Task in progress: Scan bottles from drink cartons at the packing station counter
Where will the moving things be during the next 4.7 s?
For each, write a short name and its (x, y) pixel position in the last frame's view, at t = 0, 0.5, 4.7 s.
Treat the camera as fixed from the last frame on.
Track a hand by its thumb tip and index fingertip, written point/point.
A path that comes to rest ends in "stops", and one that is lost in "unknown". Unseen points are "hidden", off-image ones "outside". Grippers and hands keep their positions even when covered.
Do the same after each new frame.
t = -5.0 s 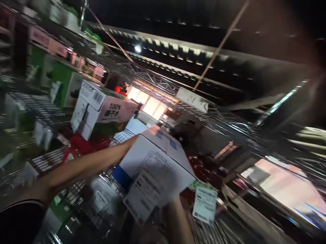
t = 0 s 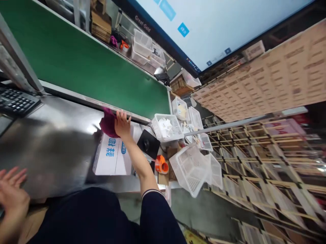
purple cloth: (108, 123) (120, 129) (155, 147)
right hand: (115, 119)/(117, 111) (126, 133)/(127, 127) unknown

